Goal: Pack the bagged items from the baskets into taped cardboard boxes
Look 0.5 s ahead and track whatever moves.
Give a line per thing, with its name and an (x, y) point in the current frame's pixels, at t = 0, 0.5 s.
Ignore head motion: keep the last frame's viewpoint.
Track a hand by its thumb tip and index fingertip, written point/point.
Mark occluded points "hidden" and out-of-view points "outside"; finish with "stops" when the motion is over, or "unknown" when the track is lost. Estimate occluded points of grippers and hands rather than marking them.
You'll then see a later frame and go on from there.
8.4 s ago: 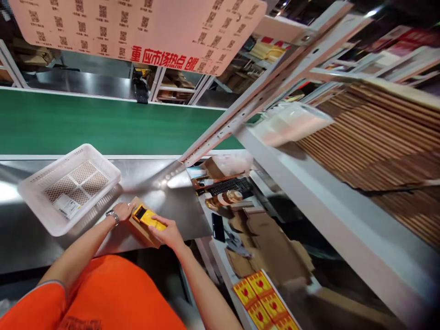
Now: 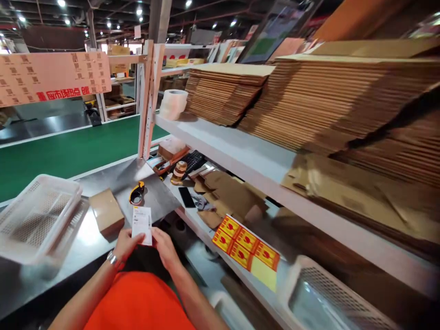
left hand: (147, 233)/(143, 239) (157, 233)/(153, 242)
right hand: (150, 228)/(144, 231) (163, 242)/(159, 245)

